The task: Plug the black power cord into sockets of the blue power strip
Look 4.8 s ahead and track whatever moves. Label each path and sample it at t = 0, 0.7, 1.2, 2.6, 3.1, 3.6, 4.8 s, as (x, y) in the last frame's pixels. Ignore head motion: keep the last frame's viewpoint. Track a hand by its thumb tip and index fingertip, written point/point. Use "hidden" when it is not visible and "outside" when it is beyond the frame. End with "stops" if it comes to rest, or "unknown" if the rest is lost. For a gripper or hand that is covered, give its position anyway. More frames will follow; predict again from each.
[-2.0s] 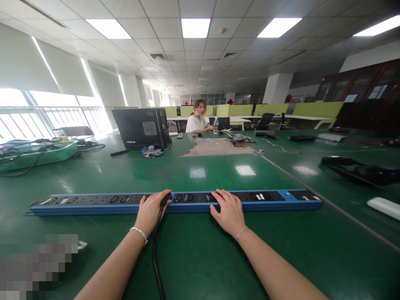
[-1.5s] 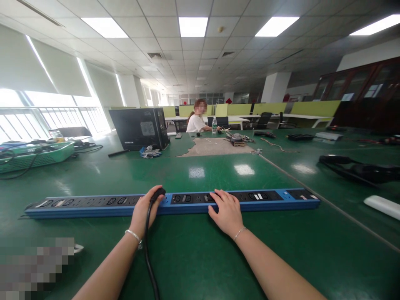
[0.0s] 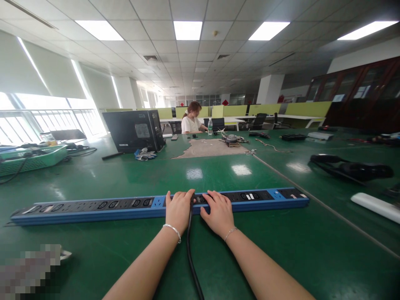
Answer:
black power cord with plug: (188, 243) (188, 244) (190, 243) (237, 241) (256, 241) (254, 246) (265, 246)
left hand: (193, 199)/(195, 191) (188, 205)/(191, 190) (186, 207)/(187, 195) (194, 207)/(186, 194) stops
right hand: (204, 207)/(203, 196) (196, 213)/(191, 196) (194, 204)/(187, 194) (219, 191)/(217, 185) (237, 192)/(234, 185) (237, 196)/(231, 189) (247, 191)/(245, 185)

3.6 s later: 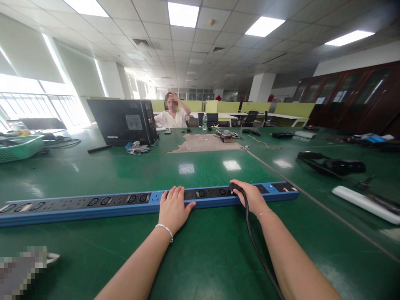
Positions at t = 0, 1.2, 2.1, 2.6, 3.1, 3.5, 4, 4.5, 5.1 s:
black power cord with plug: (251, 236) (262, 236) (290, 240) (287, 240) (304, 239) (302, 240) (298, 239) (320, 243) (303, 244)
right hand: (235, 190)/(229, 183) (246, 185)/(243, 179) (263, 185)/(260, 182) (262, 189)/(260, 183) (279, 183)/(273, 180) (275, 184)/(271, 180) (271, 187)/(270, 182) (297, 184)/(291, 181) (273, 186)/(269, 183)

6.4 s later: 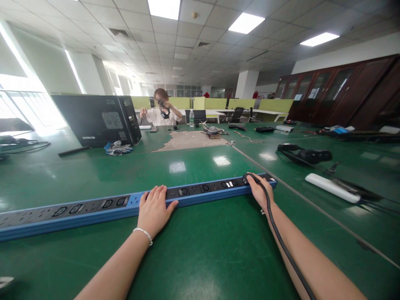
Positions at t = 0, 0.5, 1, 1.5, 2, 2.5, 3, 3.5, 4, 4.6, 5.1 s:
black power cord with plug: (276, 231) (269, 228) (265, 230) (264, 231) (266, 232) (249, 231) (240, 232) (234, 235) (234, 232) (244, 229) (208, 237)
right hand: (249, 177)/(247, 175) (244, 178)/(243, 175) (243, 181)/(244, 176) (243, 180)/(243, 176) (245, 179)/(243, 178) (222, 180)/(222, 173) (217, 181)/(216, 177) (216, 186)/(214, 179) (216, 186)/(215, 179) (223, 180)/(218, 176) (185, 187)/(182, 184)

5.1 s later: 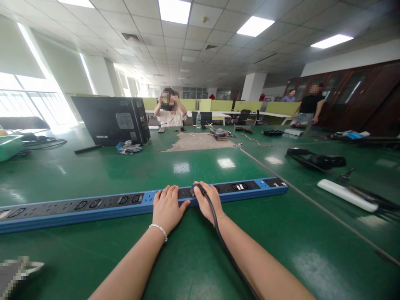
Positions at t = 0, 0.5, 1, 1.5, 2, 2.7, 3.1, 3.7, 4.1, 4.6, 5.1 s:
black power cord with plug: (220, 238) (198, 239) (189, 240) (189, 244) (187, 242) (186, 240) (185, 238) (185, 236) (182, 236) (129, 244) (131, 247)
left hand: (187, 200)/(179, 188) (182, 199)/(181, 189) (178, 197)/(180, 188) (179, 197)/(180, 188) (182, 201)/(188, 186) (184, 195)/(188, 187) (181, 196)/(188, 187) (180, 196)/(186, 186) (178, 188)/(181, 179) (147, 190)/(147, 182) (147, 194)/(148, 186)
right hand: (197, 187)/(193, 184) (183, 188)/(185, 184) (180, 189)/(184, 183) (183, 192)/(186, 184) (189, 201)/(186, 187) (191, 204)/(189, 187) (187, 205)/(187, 188) stops

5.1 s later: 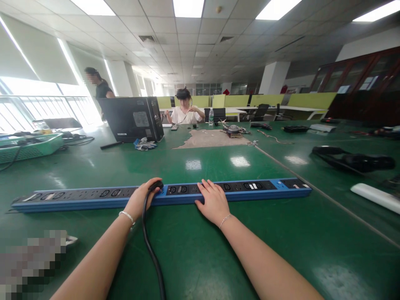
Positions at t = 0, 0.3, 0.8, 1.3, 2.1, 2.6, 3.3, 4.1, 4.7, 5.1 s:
black power cord with plug: (145, 234) (147, 235) (149, 243) (149, 240) (105, 240) (100, 243) (106, 242) (105, 238) (144, 240) (146, 240)
left hand: (159, 188)/(161, 180) (161, 190)/(163, 183) (161, 194)/(163, 185) (163, 194)/(163, 184) (120, 185)/(120, 179) (125, 192)/(126, 183) (127, 194)/(128, 185) (119, 191)/(117, 181) (156, 190)/(159, 181) (157, 190)/(160, 181)

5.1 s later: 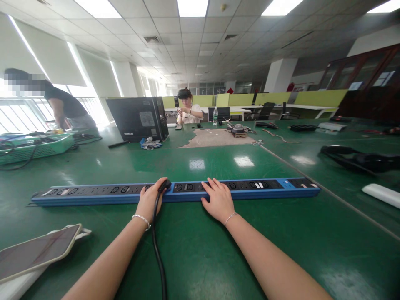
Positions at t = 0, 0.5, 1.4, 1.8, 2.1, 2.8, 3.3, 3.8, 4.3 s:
black power cord with plug: (154, 235) (153, 236) (155, 238) (156, 237) (157, 236) (156, 236) (155, 234) (152, 230) (183, 241)
left hand: (164, 188)/(167, 179) (162, 191)/(168, 181) (169, 191)/(171, 182) (171, 193)/(171, 182) (170, 194)/(171, 182) (168, 190)/(171, 182) (167, 190)/(169, 183) (164, 184)/(163, 176) (183, 203)/(190, 191)
right hand: (204, 198)/(202, 183) (204, 197)/(202, 183) (204, 197)/(202, 183) (204, 198)/(202, 183) (204, 197)/(202, 183) (204, 198)/(202, 183) (204, 197)/(202, 183) (203, 197)/(202, 183) (189, 209)/(181, 192)

